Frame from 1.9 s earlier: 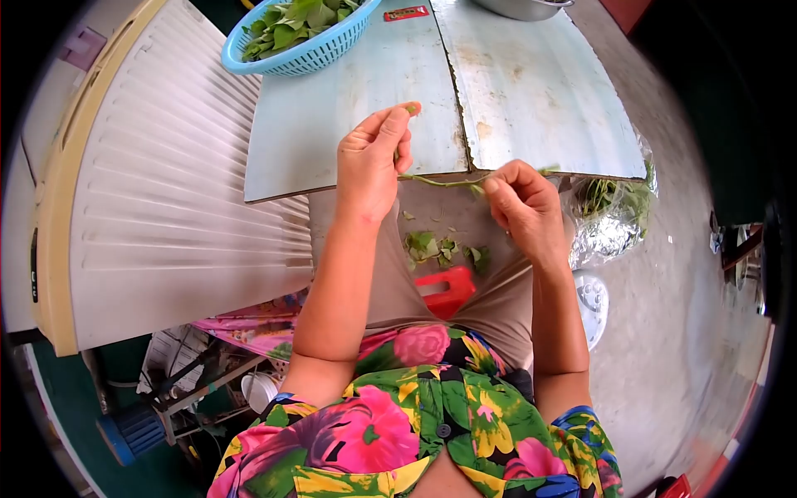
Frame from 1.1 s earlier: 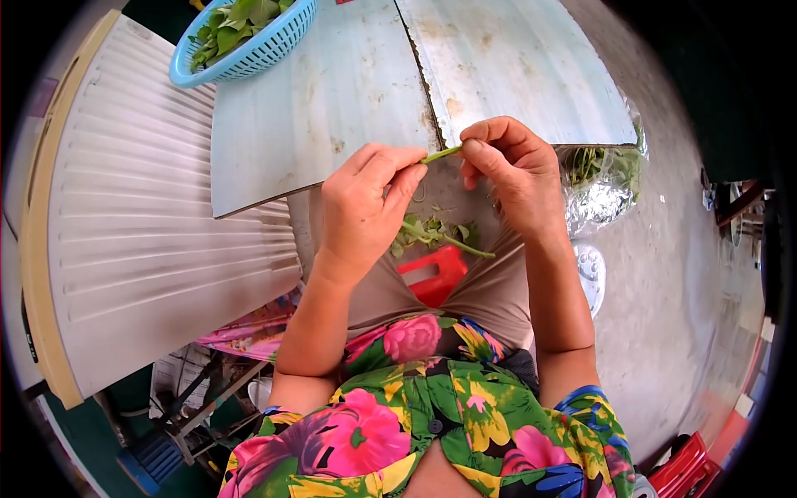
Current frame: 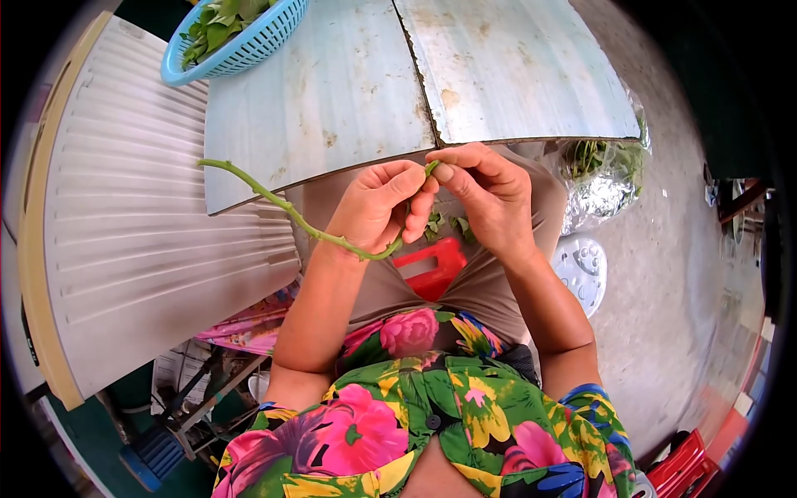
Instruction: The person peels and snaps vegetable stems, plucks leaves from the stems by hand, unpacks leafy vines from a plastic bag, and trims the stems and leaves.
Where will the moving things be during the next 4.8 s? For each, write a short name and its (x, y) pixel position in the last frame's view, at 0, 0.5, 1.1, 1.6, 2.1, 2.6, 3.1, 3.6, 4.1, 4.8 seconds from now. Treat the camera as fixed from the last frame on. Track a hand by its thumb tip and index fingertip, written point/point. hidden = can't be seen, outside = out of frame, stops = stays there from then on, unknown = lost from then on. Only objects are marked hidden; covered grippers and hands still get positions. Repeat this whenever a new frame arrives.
long bare green stem: (336, 242) (330, 246) (335, 245) (365, 258) (381, 253) (400, 285) (429, 281) (347, 258) (440, 237) (382, 184)
left hand: (415, 165)/(427, 188) (413, 170)/(426, 191) (406, 163)/(417, 180) (412, 166)/(424, 171) (420, 184)/(431, 180) (421, 176)/(426, 156) (403, 167)/(411, 164) (343, 138)/(359, 119) (395, 157)/(389, 119) (325, 121)/(338, 115)
right hand: (440, 170)/(435, 157) (472, 140)/(455, 135) (504, 124)/(486, 117) (490, 135)/(480, 134) (449, 155)/(452, 179) (434, 163)/(436, 183) (428, 163)/(436, 186) (458, 159)/(461, 187) (411, 151)/(406, 143) (418, 222)/(418, 211)

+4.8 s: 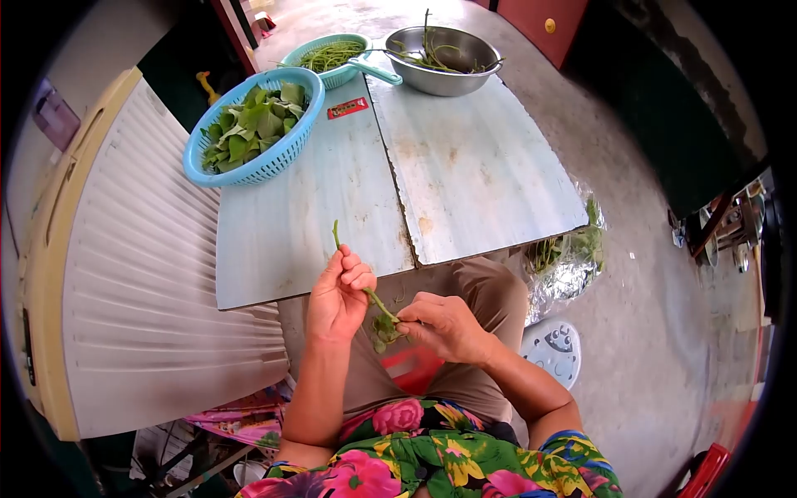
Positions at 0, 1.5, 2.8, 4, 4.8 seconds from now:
long bare green stem: (377, 300) (454, 0) hidden hidden hidden
clear plastic bag of leafy vines: (564, 259) (564, 259) (576, 255) (586, 268) (573, 264)
left hand: (334, 250)/(344, 246) (388, 159)/(388, 159) (388, 157)/(381, 179) (386, 158)/(380, 179) (404, 170)/(400, 187)
right hand: (404, 327)/(404, 319) (457, 8)/(461, 10) (582, 292)/(577, 294) (561, 300)/(555, 300) (586, 239)/(586, 228)

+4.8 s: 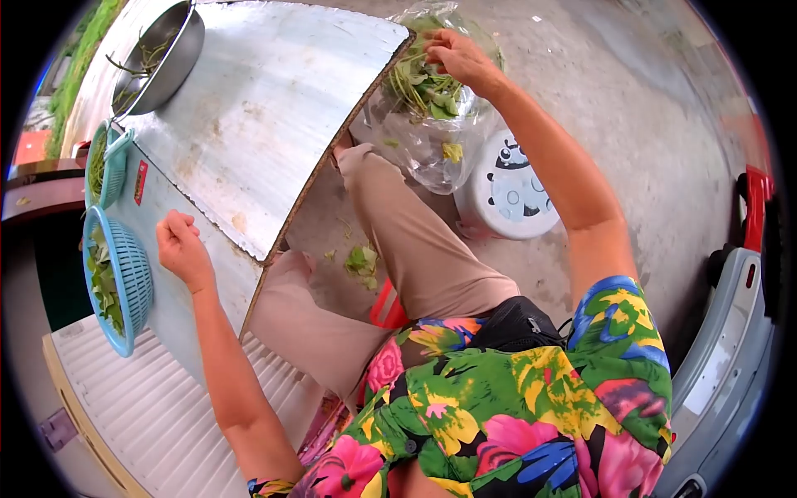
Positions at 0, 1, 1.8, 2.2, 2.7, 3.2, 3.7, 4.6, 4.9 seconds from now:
clear plastic bag of leafy vines: (432, 90) (463, 69) (478, 74) (484, 68) (470, 57) (472, 56) (478, 66) (508, 66) (508, 66)
branching leafy vine: hidden hidden hidden hidden hidden (474, 42) (483, 35) (472, 26) (450, 28)
left hand: (173, 213)/(189, 223) (380, 104)/(394, 118) (387, 76)/(406, 87) (385, 56)/(404, 64) (374, 53)/(386, 58) (386, 71)/(394, 72) (380, 73)/(386, 74) (452, 41)/(455, 24) (446, 44)/(442, 31)
right hand: (428, 49)/(422, 38) (580, 144)/(576, 141) (488, 25)/(484, 37) outside (459, 67)/(461, 66) (507, 33)/(494, 32) (537, 23)/(526, 23) outside (456, 2)/(430, 10)

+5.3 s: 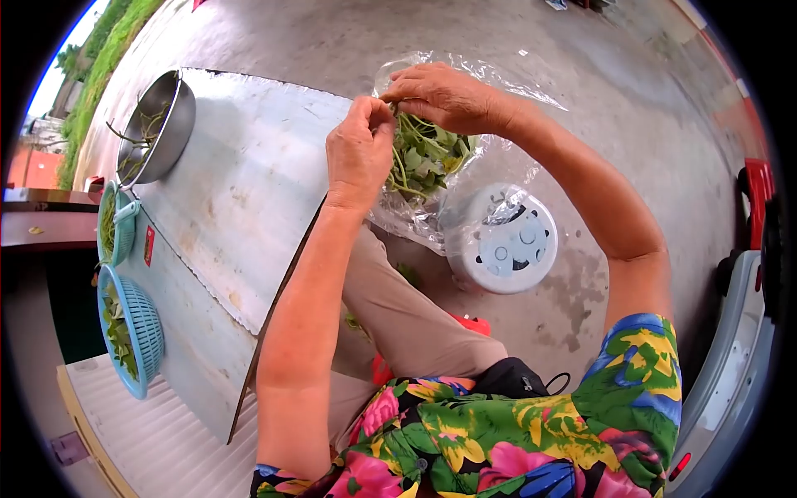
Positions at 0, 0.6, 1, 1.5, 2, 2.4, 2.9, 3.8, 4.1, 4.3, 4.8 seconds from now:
clear plastic bag of leafy vines: (436, 159) (436, 159) (454, 154) (438, 148) (447, 124) (413, 157) (356, 223) stops
branching leafy vine: (406, 137) (420, 134) (425, 128) (373, 114) (185, 128) (164, 259) (181, 330) (202, 310) (202, 312) (204, 315) (211, 320)
withered dark brown leaf: hidden hidden hidden hidden (344, 96) (202, 269) (215, 368) (232, 338) (231, 362) (229, 376) (212, 379)
left hand: (390, 120)/(384, 113) (403, 103)/(397, 112) (392, 87)/(394, 95) (290, 80)/(308, 76) (78, 254)/(85, 241) (124, 321)/(122, 321) (139, 357)/(140, 362) (162, 328)/(161, 331) (160, 333)/(162, 328) (163, 333)/(164, 327) (163, 332)/(162, 335)
right hand: (402, 107)/(392, 101) (411, 100)/(418, 95) (420, 52)/(424, 59) (432, 120)/(431, 111) (427, 183)/(424, 179) (445, 181)/(442, 170) (252, 318)/(239, 315) (194, 345)/(191, 334) (198, 342)/(200, 340) (199, 348)/(205, 337) (182, 348)/(182, 342)

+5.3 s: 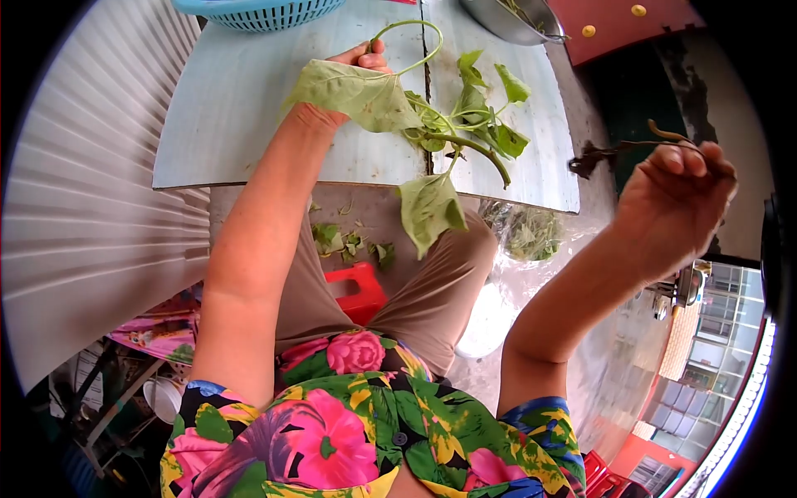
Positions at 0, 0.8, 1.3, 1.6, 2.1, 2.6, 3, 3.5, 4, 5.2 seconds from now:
branching leafy vine: (446, 132) (447, 120) (446, 120) (444, 111) (445, 106) (460, 71) (471, 78) (475, 82) (479, 82) (450, 71)
left hand: (366, 43)/(379, 46) (356, 46)/(367, 47) (358, 44)/(371, 44) (358, 39)/(372, 45) (362, 42)/(382, 46) (370, 39)/(385, 47) (374, 39)/(383, 50) (376, 42)/(388, 52) (372, 42)/(391, 47) (407, 79)/(416, 68)
right hand: (734, 198)/(726, 170) (479, 175)/(482, 153) (489, 155)/(483, 147) (471, 212)/(459, 226) (462, 174)/(477, 144) (527, 50)/(510, 59) (530, 50)/(511, 62) (533, 75)/(512, 79) (550, 69)/(535, 67) (436, 135)/(430, 108)

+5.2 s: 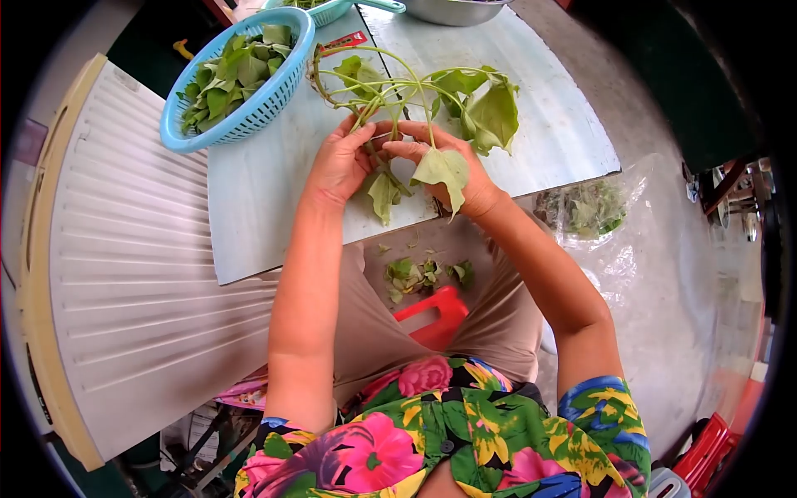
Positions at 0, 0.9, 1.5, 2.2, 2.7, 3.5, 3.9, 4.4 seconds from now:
branching leafy vine: (398, 100) (378, 89) (416, 78) (396, 72) (384, 80) (390, 74) (395, 71) (409, 92)
single green leaf with long stalk: hidden hidden hidden hidden hidden (442, 109) (476, 167) (504, 233)
left hand: (370, 125)/(376, 110) (351, 121)/(369, 103) (370, 102)/(387, 96) (361, 92)/(370, 86) (356, 98)/(360, 92) (363, 99)/(367, 91) (376, 101)/(374, 93) (372, 144)/(371, 130)
right hand: (412, 166)/(393, 146) (475, 135)/(474, 115) (480, 122)/(473, 115) (444, 138)/(440, 126) (390, 134)/(387, 119) (400, 144)/(403, 141) (624, 239)/(598, 237) (651, 264)/(636, 260)

